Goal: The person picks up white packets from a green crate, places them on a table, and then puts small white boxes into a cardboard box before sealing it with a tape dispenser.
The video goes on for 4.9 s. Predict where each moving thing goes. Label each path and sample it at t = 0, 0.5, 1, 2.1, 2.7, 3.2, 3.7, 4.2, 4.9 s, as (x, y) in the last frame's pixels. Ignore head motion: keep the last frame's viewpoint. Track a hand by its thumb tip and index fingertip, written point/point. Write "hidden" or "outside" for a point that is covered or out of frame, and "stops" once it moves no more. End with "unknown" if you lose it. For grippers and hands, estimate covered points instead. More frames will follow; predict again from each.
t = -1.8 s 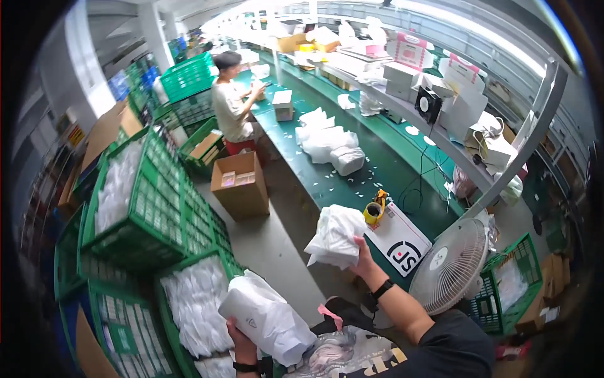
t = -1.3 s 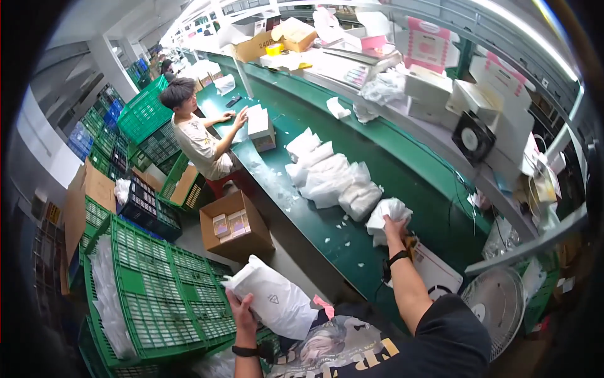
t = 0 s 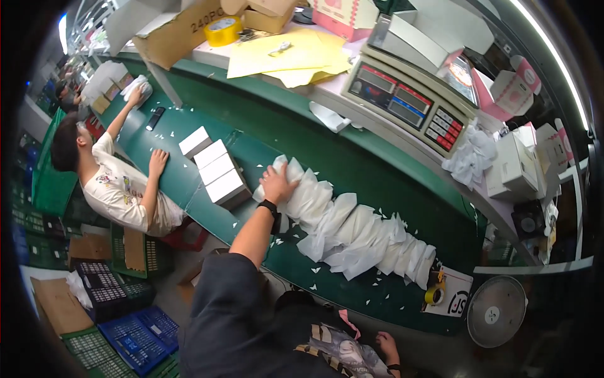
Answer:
left hand: (296, 183)/(282, 163) (279, 261)/(276, 255) (337, 353)/(335, 340) (292, 362)/(286, 357) outside outside/(363, 377) outside (421, 370)/(418, 367) (444, 337)/(442, 334)
right hand: (379, 335)/(378, 332) (376, 311)/(373, 308) (385, 340)/(375, 338) (326, 339)/(326, 331) (335, 309)/(336, 300) (324, 298)/(326, 294) (321, 365)/(323, 364) outside outside

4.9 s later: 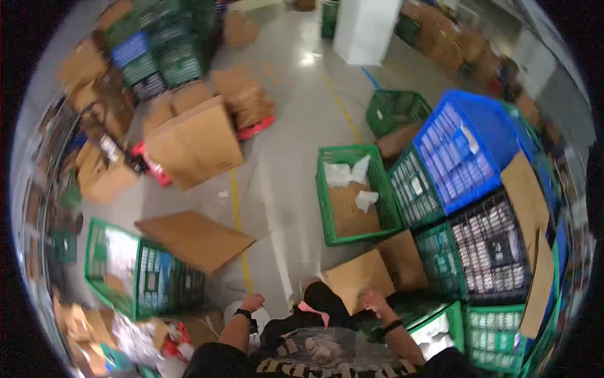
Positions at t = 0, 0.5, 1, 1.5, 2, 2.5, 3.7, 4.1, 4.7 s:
bundle of white packets: (342, 173) (342, 173) (342, 173) (344, 171) (348, 171) (346, 172) (349, 181) (351, 181) (357, 205)
bundle of white packets: (331, 177) (331, 177) (331, 177) (331, 170) (335, 172) (333, 172) (344, 165) stops
left hand: (265, 303)/(264, 302) (249, 210)/(245, 213) (330, 164)/(329, 163) (331, 174)/(333, 174) (335, 178)/(341, 180) (330, 180)/(336, 186) (353, 167)/(350, 168) (354, 174)/(351, 174) (347, 174)/(354, 175)
right hand: (365, 296)/(362, 296) (352, 256)/(353, 257) (355, 181)/(359, 181) (340, 175)/(348, 168) (344, 174)/(354, 168) (342, 174)/(350, 166) (351, 185)/(356, 186) (355, 184)/(354, 187) (369, 210)/(365, 209)

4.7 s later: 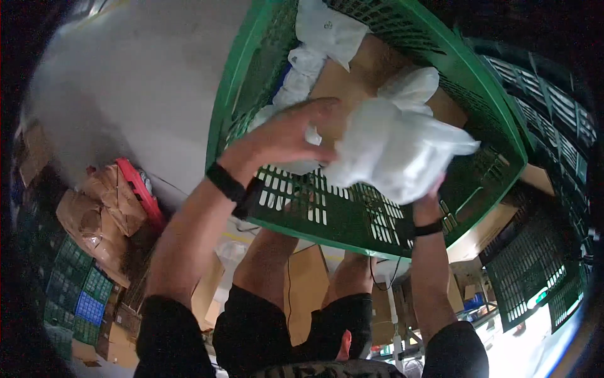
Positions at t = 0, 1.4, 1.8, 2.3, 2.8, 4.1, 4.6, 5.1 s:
bundle of white packets: (398, 151) (421, 356) outside outside (446, 367) (461, 339) stops
bundle of white packets: (283, 137) (399, 238) (460, 357) outside (493, 354) (512, 323) (480, 329) (469, 332)
left hand: (325, 157)/(331, 114) (353, 259)/(377, 210) unknown
right hand: (440, 159)/(418, 140) (452, 331)/(445, 324) outside/(431, 367) outside/(415, 373) (429, 376)/(440, 364) (465, 332)/(458, 342) (466, 328)/(459, 337) (469, 329)/(458, 339)

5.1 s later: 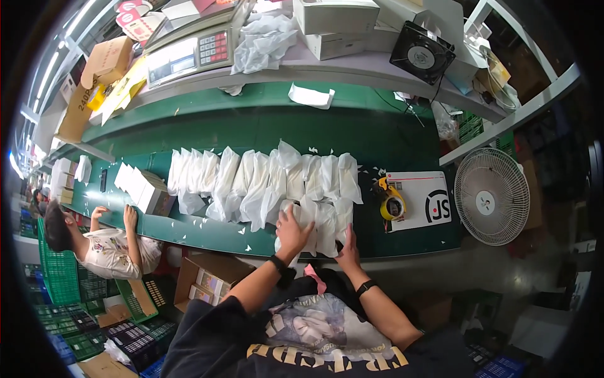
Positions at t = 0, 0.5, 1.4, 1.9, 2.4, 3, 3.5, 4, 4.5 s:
bundle of white packets: (331, 225) (332, 221) (341, 216) stops
bundle of white packets: (299, 227) (300, 219) (311, 217) stops
white packet: (463, 327) (463, 327) (463, 327) (463, 327) (463, 327) (463, 327) (463, 327) (466, 324) (468, 309)
left hand: (311, 226)/(287, 205) (303, 247)/(292, 218) (307, 245)/(307, 242) (465, 371)/(483, 359) unknown
right hand: (330, 248)/(351, 224) (336, 242)/(350, 219) (348, 292)/(358, 286) (372, 322)/(371, 321) (427, 305)/(425, 304) (444, 314)/(440, 311) (475, 314)/(475, 313) (462, 322)/(460, 329) (469, 308)/(466, 307)

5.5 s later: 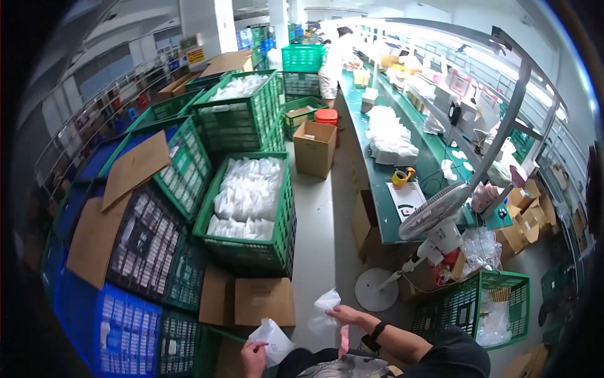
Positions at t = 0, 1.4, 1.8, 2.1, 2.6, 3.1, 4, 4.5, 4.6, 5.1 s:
white packet with printed mark: (270, 342) (337, 132) (365, 108) (369, 117) (365, 114) (379, 130) (372, 118) hidden hidden hidden
white packet: (325, 311) (380, 166) (381, 170) (386, 154) (386, 154) (386, 154) hidden hidden hidden hidden
pair of small white printed boxes: (368, 102) (368, 102) (368, 102) (368, 102) (368, 102) (368, 102) (368, 102) (369, 105) (366, 103) (322, 125)
left hand: (261, 344)/(263, 343) (334, 130)/(335, 130) (360, 114)/(361, 115) (363, 114)/(363, 114) (354, 115)/(355, 117) (348, 116)/(350, 119) (356, 107)/(357, 110) (363, 103)/(365, 107) (359, 102)/(361, 106) (316, 124)/(320, 130)
right hand: (325, 312)/(330, 316) (381, 169)/(382, 171) (376, 171)/(372, 181) (371, 131)/(362, 133) (373, 126)/(371, 127) (372, 135)/(377, 133) (379, 111)/(378, 114) (377, 109)/(374, 111) (373, 108)/(370, 110) (331, 126)/(325, 130)

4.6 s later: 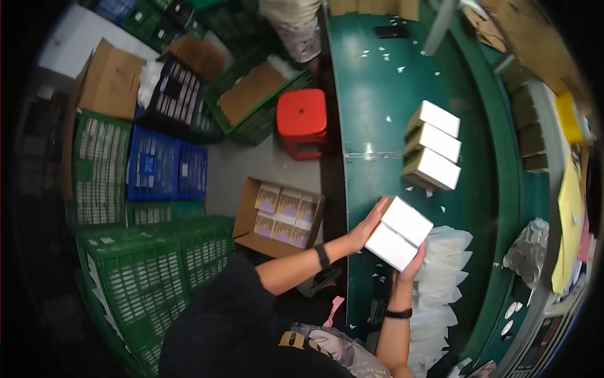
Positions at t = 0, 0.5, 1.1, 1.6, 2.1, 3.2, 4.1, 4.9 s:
pair of small white printed boxes: (398, 233) (277, 228) (290, 215) (307, 217) (306, 217) (299, 212) stops
three small white printed boxes: (434, 146) (434, 146) (434, 146) (434, 146) (434, 146) (434, 146) (412, 155) (261, 238)
left hand: (376, 213)/(382, 199) (265, 219)/(278, 223) (284, 220)/(281, 214) (303, 228)/(298, 218) (302, 228)/(295, 217) (281, 205)/(284, 203) (390, 148)/(390, 132) (253, 221)/(263, 226)
right hand: (414, 243)/(404, 229) (299, 222)/(290, 224) (299, 221)/(300, 221) (310, 227)/(316, 229) (316, 221)/(308, 220) (330, 216)/(322, 215) (448, 166)/(433, 152) (278, 222)/(267, 227)

